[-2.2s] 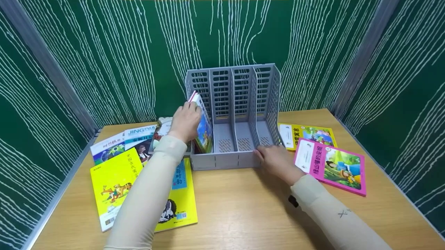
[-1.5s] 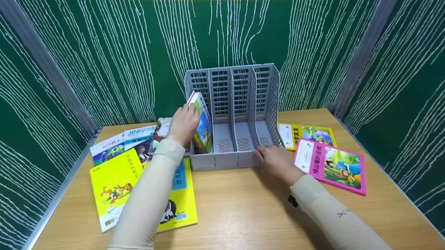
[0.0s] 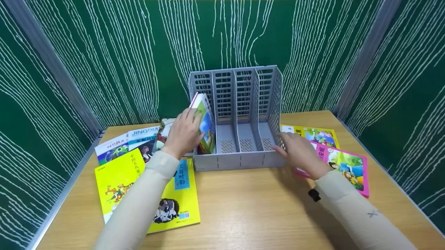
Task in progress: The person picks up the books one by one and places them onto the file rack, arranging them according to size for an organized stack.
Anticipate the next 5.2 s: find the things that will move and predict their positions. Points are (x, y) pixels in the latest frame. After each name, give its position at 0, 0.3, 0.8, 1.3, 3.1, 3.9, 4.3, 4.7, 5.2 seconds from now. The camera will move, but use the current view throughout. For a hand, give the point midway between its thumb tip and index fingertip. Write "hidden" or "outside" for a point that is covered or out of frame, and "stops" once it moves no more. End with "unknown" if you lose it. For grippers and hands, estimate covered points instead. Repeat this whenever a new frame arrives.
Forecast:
pink book: (334, 167) (334, 167) (334, 167) (329, 165) hidden (327, 148) (325, 133) (319, 116) (308, 112)
left hand: (213, 122) (221, 133) (230, 152) (230, 153) (231, 157) (229, 157) (230, 157) (230, 158) (229, 147)
right hand: (284, 139) (300, 140) (323, 148) (335, 152) unknown

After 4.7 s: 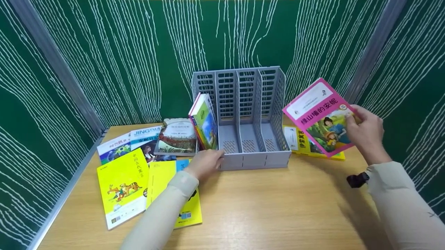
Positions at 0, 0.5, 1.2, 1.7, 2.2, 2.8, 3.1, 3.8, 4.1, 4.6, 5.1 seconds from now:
pink book: (323, 117) (311, 113) (275, 125) (255, 135) (251, 140) (244, 137) (231, 123) (213, 108) (216, 113) (222, 120) (224, 122)
left hand: (232, 158) (232, 148) (234, 128) (239, 129) (240, 131) (235, 128) (220, 116) (207, 108) (212, 111) (221, 115) (225, 117)
right hand: (355, 107) (345, 104) (307, 113) (286, 123) (276, 128) (273, 126) (282, 122) (272, 145) (270, 151) stops

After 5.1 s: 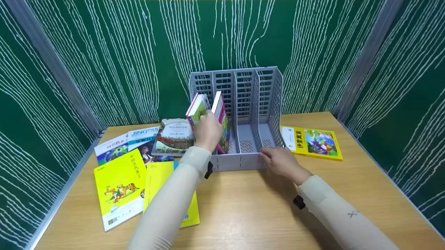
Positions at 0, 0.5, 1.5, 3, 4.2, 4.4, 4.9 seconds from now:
small golden-yellow storybook: (311, 142) (311, 142) (311, 142) (312, 141) (313, 147) (315, 150) (316, 153)
left hand: (223, 118) (225, 118) (224, 111) (229, 157) stops
right hand: (267, 153) (267, 153) (267, 153) (311, 145) (314, 156) (317, 160) (320, 163)

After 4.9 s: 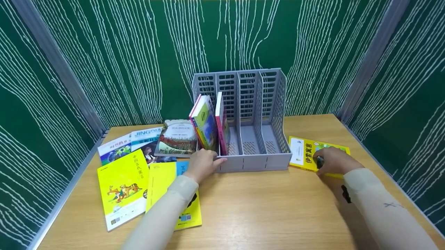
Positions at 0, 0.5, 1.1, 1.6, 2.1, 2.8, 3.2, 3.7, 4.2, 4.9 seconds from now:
small golden-yellow storybook: (320, 156) (320, 153) (321, 152) (317, 140) (311, 121) (313, 102) (296, 112) (273, 119) (263, 121) (249, 115)
left hand: (230, 161) (231, 161) (230, 161) (231, 161) (231, 161) (232, 156) (249, 144) (272, 145) (262, 143) (253, 128)
right hand: (323, 166) (323, 162) (320, 154) (323, 138) (323, 115) (331, 98) (313, 107) (291, 115) (284, 116) (258, 129)

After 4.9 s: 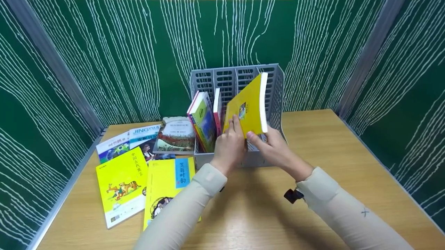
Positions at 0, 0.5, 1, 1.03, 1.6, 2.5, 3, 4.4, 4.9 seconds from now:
small golden-yellow storybook: (247, 110) (233, 100) (220, 105) (220, 105) (224, 111) (235, 120) (229, 121) (224, 121) (224, 121)
left hand: (251, 124) (240, 118) (233, 120) (233, 120) (240, 129) (245, 139) (240, 140) (209, 137) (174, 156)
right hand: (256, 124) (266, 131) (271, 143) (271, 144) (269, 151) stops

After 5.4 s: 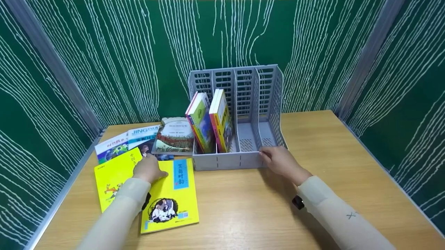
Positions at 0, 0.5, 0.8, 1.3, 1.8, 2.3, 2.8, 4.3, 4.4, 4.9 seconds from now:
large yellow book with blue title label: (170, 193) (171, 193) (171, 191) (164, 186) (163, 178) (168, 173) (180, 166) (228, 130) (230, 127) (234, 129)
left hand: (170, 165) (167, 167) (164, 165) (164, 159) (164, 147) (168, 142) (175, 136) (207, 121) (208, 121) (216, 124)
right hand: (267, 153) (267, 153) (268, 153) (268, 153) (268, 153) (268, 153) (268, 153) (239, 149) (237, 151) (245, 140)

